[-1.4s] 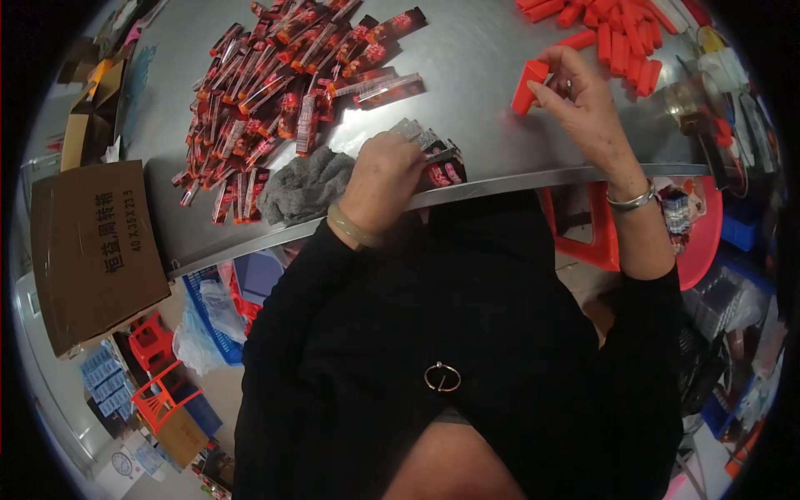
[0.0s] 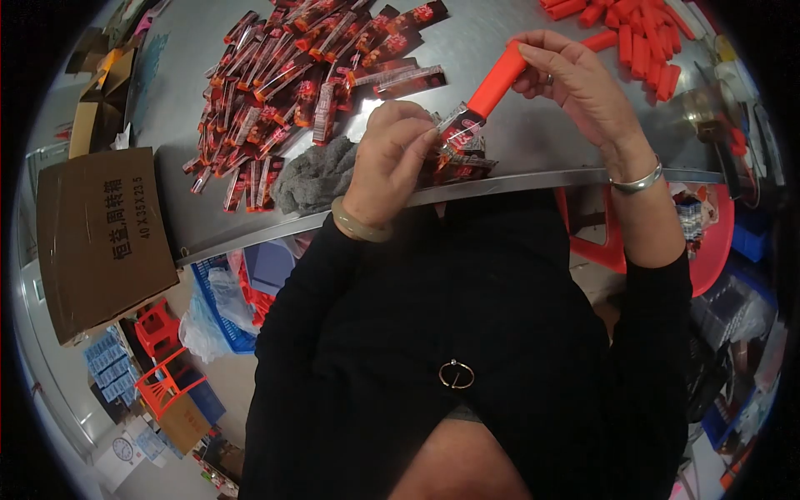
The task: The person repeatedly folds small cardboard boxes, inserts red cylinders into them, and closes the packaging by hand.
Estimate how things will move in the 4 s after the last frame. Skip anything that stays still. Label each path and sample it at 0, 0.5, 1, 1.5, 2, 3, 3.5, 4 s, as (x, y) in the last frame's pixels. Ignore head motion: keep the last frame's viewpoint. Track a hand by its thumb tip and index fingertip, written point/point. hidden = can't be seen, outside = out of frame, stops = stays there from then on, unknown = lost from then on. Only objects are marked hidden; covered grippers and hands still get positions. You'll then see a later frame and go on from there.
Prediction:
red plastic tube: (496, 81) (457, 69) hidden hidden hidden hidden hidden hidden
printed packaging sleeve: (455, 130) (436, 103) (428, 101) (429, 101) (392, 78) (236, 43) hidden hidden
left hand: (431, 141)/(433, 134) (442, 116)/(446, 107) (429, 95)/(446, 98) (427, 99)/(447, 102) (392, 83)/(400, 72) (245, 43)/(253, 38) (74, 389)/(79, 385) outside
right hand: (528, 44)/(508, 44) (468, 63)/(457, 49) (432, 147)/(430, 56) (438, 155)/(445, 54) (472, 158)/(472, 133) (427, 90)/(422, 66) (431, 95)/(441, 80) (443, 98)/(437, 83)

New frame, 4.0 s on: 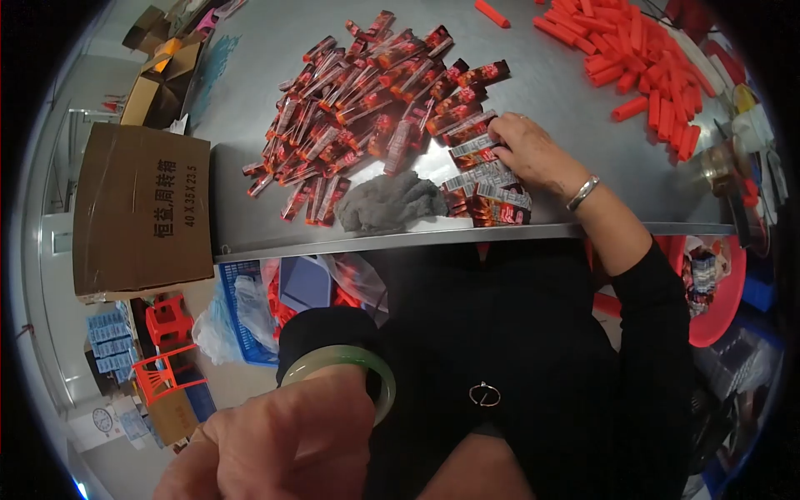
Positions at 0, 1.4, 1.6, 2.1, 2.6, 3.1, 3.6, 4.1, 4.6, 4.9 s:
red plastic tube: (630, 109) (630, 109) (630, 109) (627, 110) (608, 105) (568, 116) (560, 111) (558, 114) (513, 139) hidden
printed packaging sleeve: (475, 152) (487, 176) (503, 168) (513, 170) (519, 161) (516, 156) (511, 154) (511, 158) (509, 179) (504, 173)
left hand: outside (474, 186)/(455, 165) (504, 172)/(499, 168) (502, 179)/(498, 172) (507, 172)/(504, 165) (497, 162)/(504, 167) (489, 163)/(497, 166) (484, 170)/(493, 171) (505, 175)/(530, 174) (494, 163)/(526, 167)
right hand: (501, 151)/(498, 137) (506, 161)/(509, 160) (521, 156)/(521, 148) (645, 114)/(634, 97) (626, 107)/(624, 96) (608, 99)/(587, 88) (598, 86)/(575, 80) (589, 89)/(569, 79) (531, 168)/(516, 122) (510, 212)/(505, 112)

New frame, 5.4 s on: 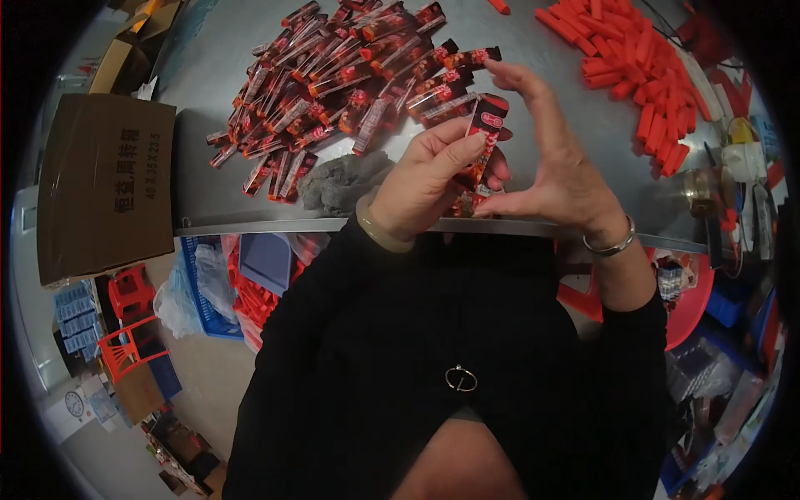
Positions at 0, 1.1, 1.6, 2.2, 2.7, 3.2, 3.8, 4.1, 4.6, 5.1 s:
red plastic tube: (499, 5) hidden (549, 111) (544, 128) (530, 129) (525, 135) (523, 134) (522, 133) (505, 134) (508, 129)
printed packaging sleeve: hidden hidden (482, 180) (484, 171) (482, 172) (484, 184) (480, 177) (486, 176) (492, 164) (493, 161)
left hand: (478, 132)/(504, 133) (460, 185)/(467, 154) (475, 189)/(471, 181) (463, 170)/(468, 163) (467, 168)/(470, 164) (479, 171)/(486, 168) (484, 161)/(494, 156) (492, 154)/(502, 152) (486, 148)/(504, 154) (486, 141)/(511, 145)
right hand: (480, 189)/(502, 70) (493, 83)/(496, 79) (555, 103)/(547, 95) (577, 105)/(559, 98) (559, 103)/(538, 94) (543, 111)/(529, 97) (556, 111)/(543, 104) (535, 127)/(528, 110) (503, 182)/(507, 134) (483, 206)/(516, 114)

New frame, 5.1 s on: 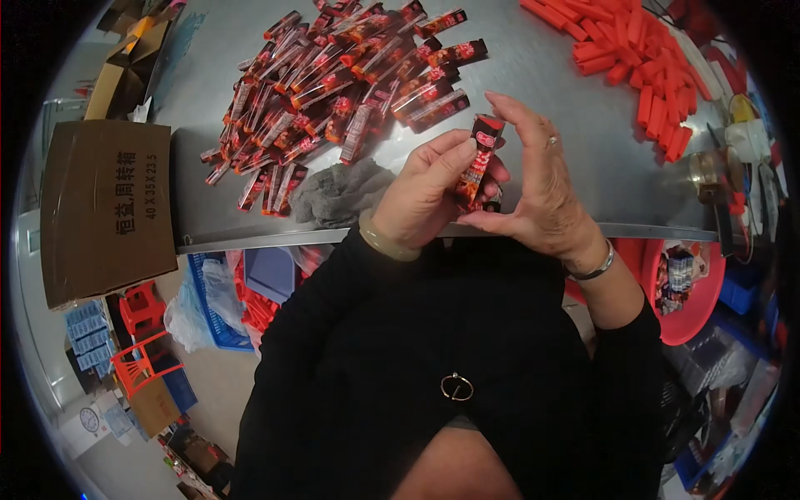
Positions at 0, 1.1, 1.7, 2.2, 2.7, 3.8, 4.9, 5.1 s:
printed packaging sleeve: (478, 160) (443, 75) hidden hidden hidden hidden hidden hidden
red plastic tube: hidden (591, 65) (557, 111) (545, 140) (532, 130) hidden hidden hidden
printed packaging sleeve: hidden hidden hidden (464, 177) (482, 167) (489, 166) (476, 57) (476, 57)
left hand: (467, 139)/(497, 141) (445, 95)/(437, 80) (464, 200)/(463, 184) (461, 192)/(463, 187) (461, 174)/(463, 165) (492, 162)/(501, 160) (472, 166)/(467, 150) (474, 199)/(478, 181)
right hand: (472, 208)/(496, 106) (606, 81)/(597, 56) (568, 111)/(563, 95) (564, 138)/(554, 120) (573, 107)/(551, 105) (487, 205)/(503, 124) (584, 69)/(583, 49) (590, 75)/(588, 56)

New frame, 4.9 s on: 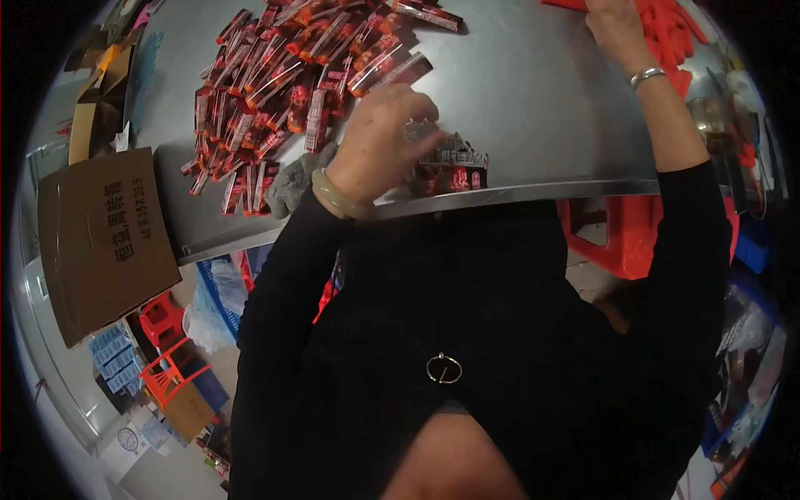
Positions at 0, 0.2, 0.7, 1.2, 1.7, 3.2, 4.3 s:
red plastic tube: (565, 4) (566, 11) (546, 36) (532, 77) (506, 89) hidden hidden
printed packaging sleeve: hidden hidden hidden (441, 154) (462, 142) (450, 112) (452, 87)
printed packaging sleeve: hidden hidden hidden hidden hidden (472, 136) (536, 114)
left hand: (437, 134)/(428, 118) (446, 169)/(445, 150) (447, 170)/(443, 155) (439, 160)/(437, 155) (430, 149)/(432, 143) (437, 112)/(455, 107) (435, 74)/(465, 81)
right hand: (556, 10)/outside (564, 16)/outside (574, 43)/(565, 23) (568, 77)/(558, 56) (546, 57)/(519, 58) (446, 156)/(451, 61) (543, 99)/(556, 46)

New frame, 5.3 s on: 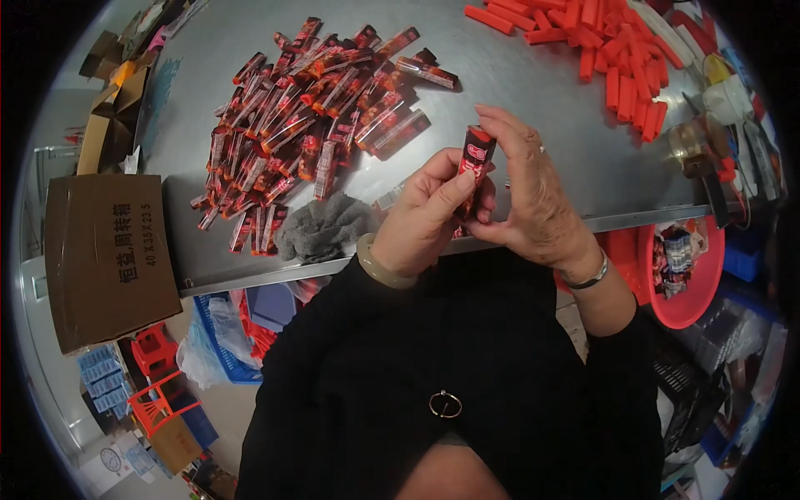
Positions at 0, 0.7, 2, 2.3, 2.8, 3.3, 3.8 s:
printed packaging sleeve: (472, 169) (421, 89) stops
red plastic tube: (489, 19) (489, 19) (481, 13) (501, 25) (522, 112) (513, 139) (502, 140)
printed packaging sleeve: hidden (524, 162) (474, 189) (463, 168) (466, 171) (466, 181) (465, 183)
left hand: (469, 171)/(486, 167) (431, 92)/(429, 57) (453, 196)/(454, 188) (445, 177)/(445, 173) (448, 185)/(451, 180) (447, 191)/(451, 184) (452, 192)/(458, 189)
right hand: (473, 213)/(484, 117) (534, 150)/(540, 122) (496, 29)/(499, 19) (509, 32)/(511, 15) (570, 86)/(544, 75) (553, 101)/(529, 100) (527, 129)/(506, 103)

